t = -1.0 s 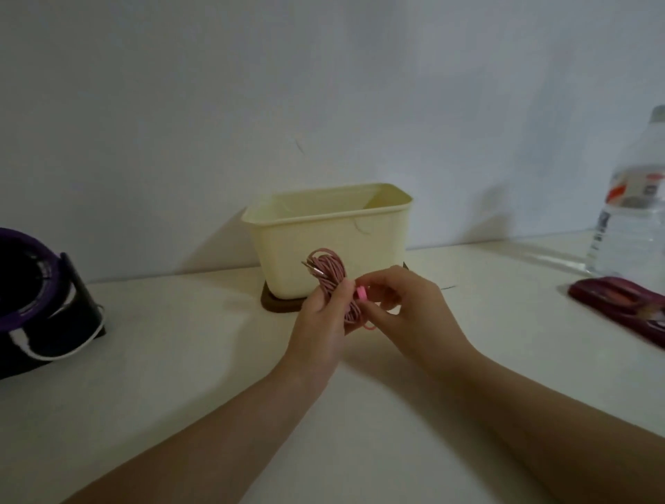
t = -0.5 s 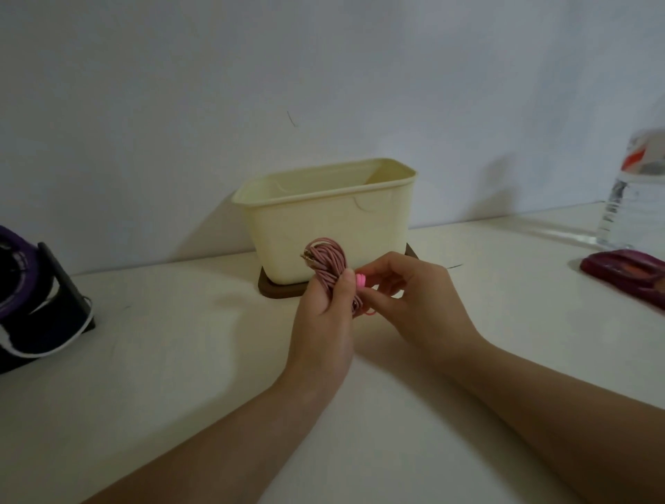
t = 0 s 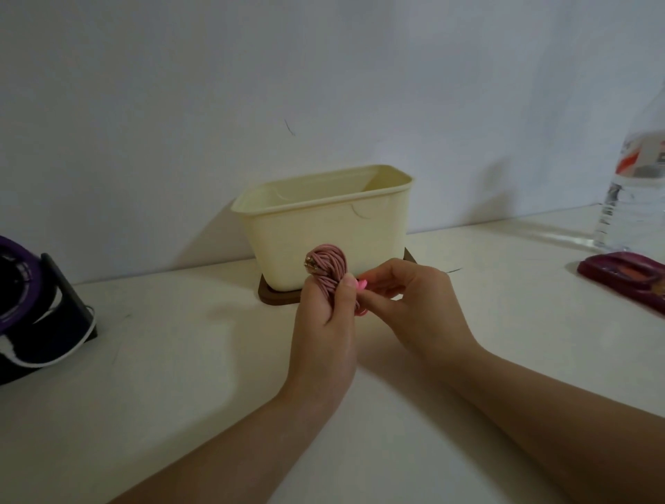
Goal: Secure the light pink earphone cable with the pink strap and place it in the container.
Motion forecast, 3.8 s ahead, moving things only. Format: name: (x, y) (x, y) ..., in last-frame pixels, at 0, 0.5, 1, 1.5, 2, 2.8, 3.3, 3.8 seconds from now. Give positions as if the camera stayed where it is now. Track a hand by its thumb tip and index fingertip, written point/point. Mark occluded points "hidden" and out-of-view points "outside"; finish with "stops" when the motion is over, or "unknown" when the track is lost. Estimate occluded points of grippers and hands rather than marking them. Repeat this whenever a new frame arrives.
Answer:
coiled light pink earphone cable: (331, 275) (301, 262) (347, 317) (362, 331) (364, 314) (368, 292) (356, 266) (399, 340)
bright pink strap with round ends: (362, 286) (360, 282) (382, 318) (380, 335) (380, 324) (365, 339) (353, 279) (388, 311)
left hand: (346, 272)/(364, 276) (316, 260)/(334, 273) (374, 317)/(373, 330) (384, 338)/(383, 351) (357, 289)/(381, 320) (363, 266)/(380, 277) (335, 243)/(325, 288) (397, 305)/(394, 321)
right hand: (348, 286)/(354, 287) (369, 268)/(392, 272) (351, 299)/(348, 301) (343, 318)/(329, 295) (349, 303)/(349, 277) (353, 284)/(358, 265) (339, 328)/(327, 299) (387, 307)/(381, 323)

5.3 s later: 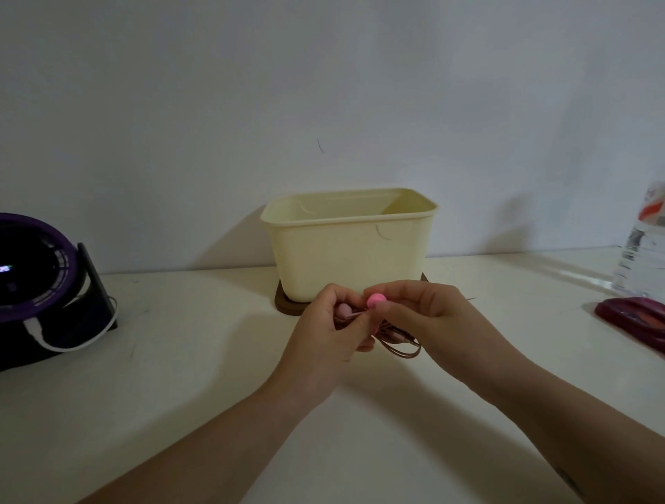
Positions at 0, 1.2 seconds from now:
coiled light pink earphone cable: (384, 329) (384, 290)
bright pink strap with round ends: (376, 306) (386, 275)
left hand: (386, 306)/(371, 309) (362, 267)/(365, 256)
right hand: (374, 300)/(360, 302) (389, 286)/(398, 278)

